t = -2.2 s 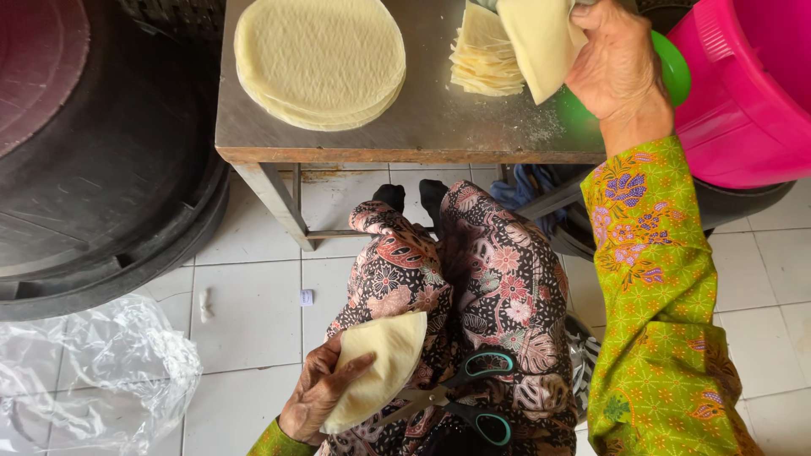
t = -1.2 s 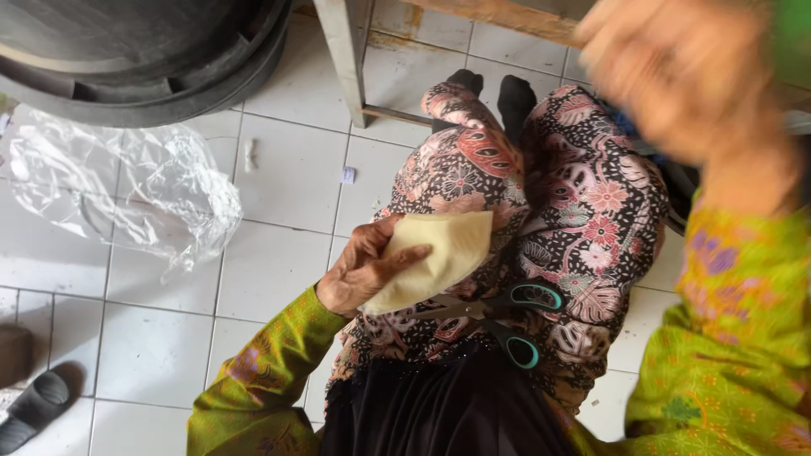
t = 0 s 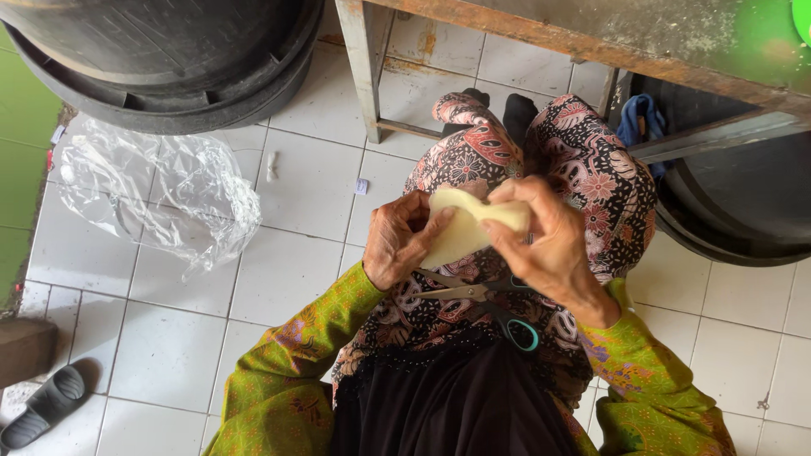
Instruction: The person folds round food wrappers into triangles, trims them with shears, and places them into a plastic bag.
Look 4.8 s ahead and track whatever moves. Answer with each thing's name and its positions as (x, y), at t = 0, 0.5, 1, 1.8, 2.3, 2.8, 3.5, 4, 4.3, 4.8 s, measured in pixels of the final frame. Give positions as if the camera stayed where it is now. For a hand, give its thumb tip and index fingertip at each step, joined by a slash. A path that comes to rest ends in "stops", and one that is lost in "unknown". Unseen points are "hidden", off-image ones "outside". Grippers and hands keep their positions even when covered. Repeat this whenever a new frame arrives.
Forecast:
folded pale yellow wrapper: (466, 224) (436, 226) (444, 216) (480, 234) (450, 207) (441, 185) (421, 178) (430, 189) (427, 195) (425, 208)
black and teal shears: (485, 294) (485, 294) (485, 294) (485, 294) (485, 294) (481, 293) (568, 307) (513, 298) (498, 299) (496, 300)
left hand: (449, 214)/(446, 214) (419, 200)/(435, 216) (434, 202)/(447, 196) (473, 243)/(481, 190) (434, 199)/(449, 188) (419, 182)/(439, 170) (405, 176)/(426, 164) (416, 183)/(440, 176) (415, 189)/(438, 184) (411, 200)/(427, 184)
right hand: (484, 225)/(495, 198) (443, 255)/(439, 242) (453, 255)/(455, 235) (484, 219)/(485, 204) (517, 316)/(521, 290) (519, 328)/(522, 287) (584, 370)/(549, 325) (579, 355)/(500, 347) (561, 352)/(488, 346) (562, 351)/(488, 350)

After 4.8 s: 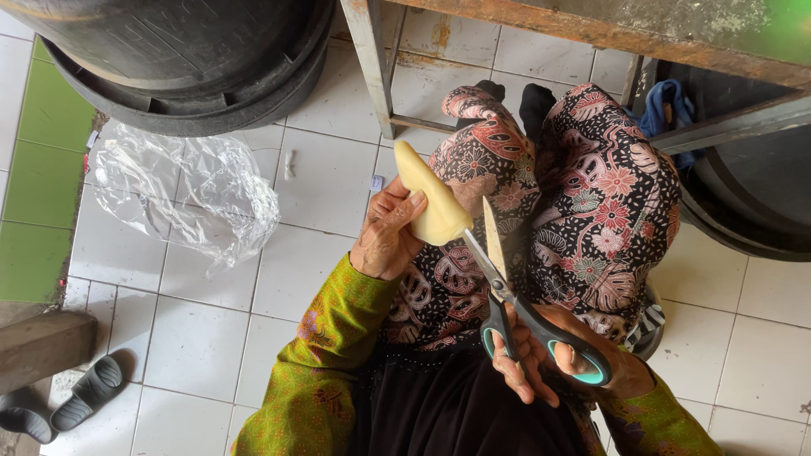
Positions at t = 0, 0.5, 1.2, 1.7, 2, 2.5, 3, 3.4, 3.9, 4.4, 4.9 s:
folded pale yellow wrapper: (433, 201) (444, 227) (448, 241) (456, 243) (477, 224) (470, 225) (475, 240) (478, 245) (484, 261) (483, 271) (485, 269)
black and teal shears: (503, 293) (523, 294) (526, 305) (520, 309) (522, 298) (525, 297) (517, 303) (521, 304) (530, 308) (527, 307) (518, 304)
left hand: (419, 194)/(435, 177) (425, 219)/(440, 199) (429, 230)/(446, 211) (444, 245)/(457, 214) (464, 238)/(478, 207) (459, 237)/(477, 220) (462, 245)/(478, 235) (465, 252)/(447, 264) (465, 264)/(444, 255) (463, 272)/(465, 258) (442, 274)/(486, 239)
right hand: (574, 344)/(500, 343) (574, 354)/(505, 350) (575, 380)/(513, 360) (584, 377)/(520, 356) (585, 318)/(532, 337) (573, 333)/(534, 353) (579, 360)/(520, 350) (555, 362)/(518, 347) (550, 363)/(517, 341) (552, 365)/(515, 337) (526, 357)/(518, 339)

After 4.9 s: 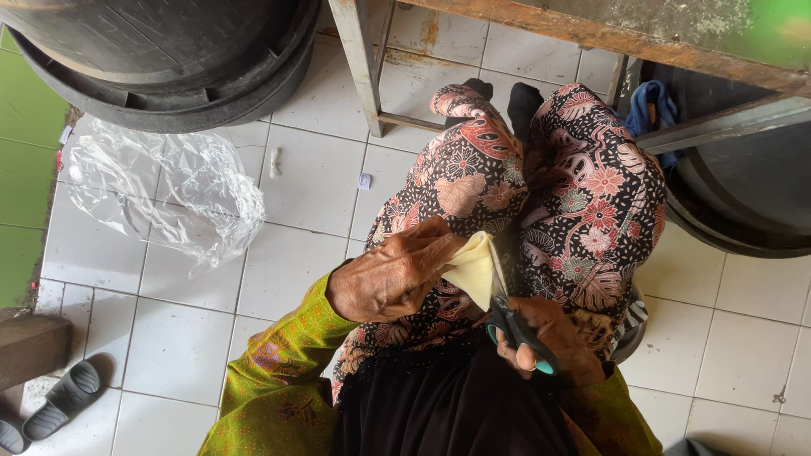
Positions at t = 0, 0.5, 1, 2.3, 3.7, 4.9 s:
folded pale yellow wrapper: (473, 269) (449, 256) (439, 253) (450, 270) (440, 219) (486, 230)
black and teal shears: (502, 304) (533, 319) (516, 326) (509, 318) (497, 300) (548, 299)
left hand: (430, 273)/(473, 239) (425, 261)/(439, 251) (436, 249)/(455, 223) (415, 275)/(460, 261) (413, 228)/(430, 194) (470, 237)/(489, 200)
right hand: (513, 357)/(506, 339) (555, 388)/(506, 335) (534, 385)/(507, 344) (522, 374)/(512, 346) (540, 322)/(539, 296) (567, 298)/(576, 287)

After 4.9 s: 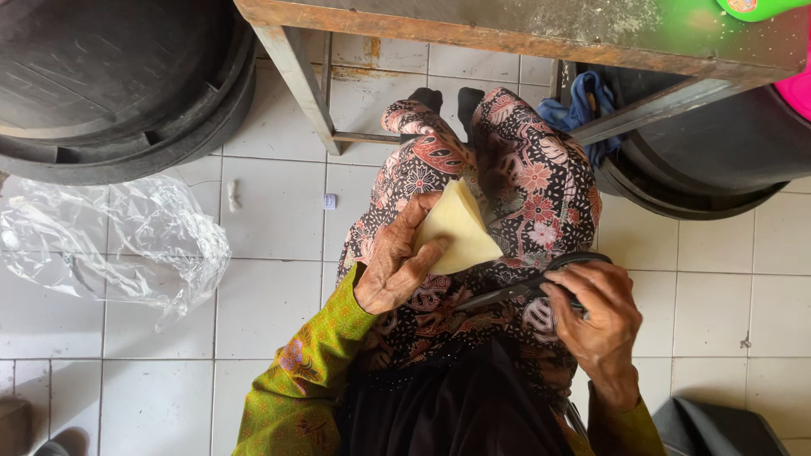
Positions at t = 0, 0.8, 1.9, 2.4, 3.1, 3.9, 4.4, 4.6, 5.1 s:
folded pale yellow wrapper: (456, 233) (473, 228) hidden hidden hidden hidden hidden hidden hidden
black and teal shears: (528, 288) (494, 282) stops
clear plastic bag: hidden hidden (638, 129) (558, 242) (615, 246) (364, 126) (284, 111) (275, 123) (285, 187)
left hand: (442, 242)/(454, 203) (458, 242)/(478, 204) (497, 225)/(505, 157) (496, 284)/(517, 229) (527, 301)/(529, 237) (284, 156)/(314, 123) (224, 190)/(256, 138) (217, 208)/(239, 149) (251, 205)/(245, 172)
right hand: (546, 285)/(552, 273) (483, 255)/(489, 216) (700, 48)/(689, 32) (569, 237)/(582, 235) (643, 269)/(642, 272) (632, 23)/(632, 0) outside outside outside

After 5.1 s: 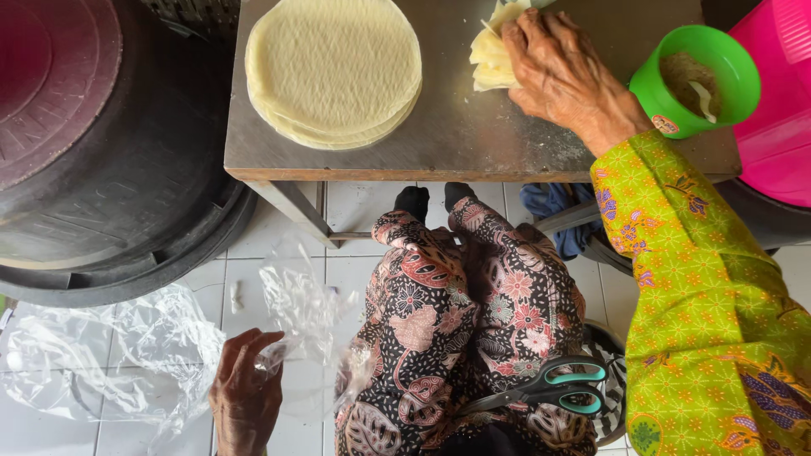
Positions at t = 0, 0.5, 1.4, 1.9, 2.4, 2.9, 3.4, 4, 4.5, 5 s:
thick stack of triangular wrappers: (502, 51) (530, 18) (413, 323) (383, 341) (447, 349) (384, 350) (366, 337) (282, 332) (325, 310) (362, 354)
clear plastic bag: (312, 329) (299, 363) (338, 358) (318, 339) (299, 345) (257, 311) (278, 320) (377, 333) (428, 345) (458, 340)
left hand: (284, 360)/(277, 333) (266, 367)/(250, 352) (414, 380)/(398, 313) (392, 381)/(371, 324) (275, 319)/(275, 314) (369, 362)/(370, 336) (393, 361)/(381, 331) (480, 396)/(488, 373) outside/(295, 435) (294, 339)/(318, 304)
right hand: (518, 83)/(517, 33) (557, 25)/(561, 9) (454, 300)/(433, 271) (407, 356)/(397, 312) (467, 360)/(436, 290) (380, 369)/(354, 287) (385, 366)/(352, 301) (328, 380)/(295, 298) (366, 381)/(331, 294) (388, 395)/(353, 311)

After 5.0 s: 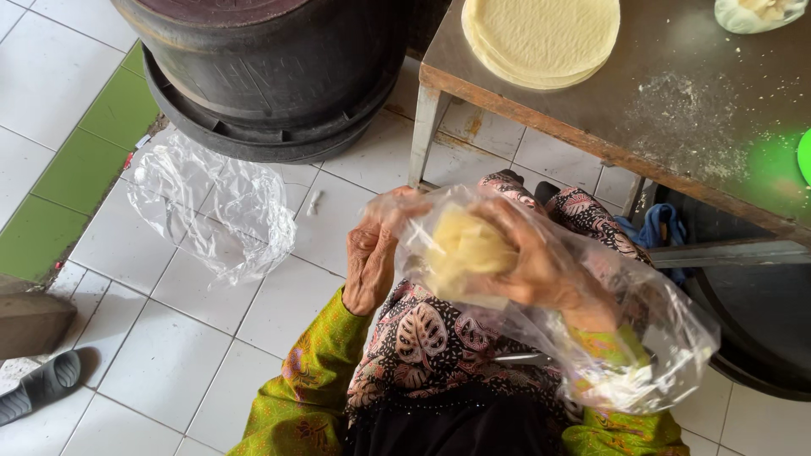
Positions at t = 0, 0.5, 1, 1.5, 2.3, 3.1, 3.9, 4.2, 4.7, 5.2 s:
thick stack of triangular wrappers: (465, 250) (455, 248) (387, 207) (440, 230) hidden (472, 335) (535, 309) outside (633, 388) (577, 376)
clear plastic bag: (539, 289) (550, 282) (461, 210) (529, 226) (420, 266) (477, 278) (522, 298) (790, 198) (630, 384) (577, 371)
left hand: (395, 220)/(421, 208) (439, 280)/(446, 228) (385, 224)/(392, 216) (443, 253)/(447, 227) (408, 295)/(415, 252) (462, 366)/(494, 258) (481, 343)/(477, 221) (490, 372)/(511, 302) (504, 361)/(532, 331) (510, 378)/(530, 356)
right hand: (460, 300)/(462, 219) (443, 270)/(449, 185) (571, 371)/(546, 312) (489, 277)/(487, 235) (486, 245)/(501, 204) (458, 350)/(461, 309) (535, 334)/(563, 278) outside (635, 389)/(641, 393) (583, 374)/(580, 378)

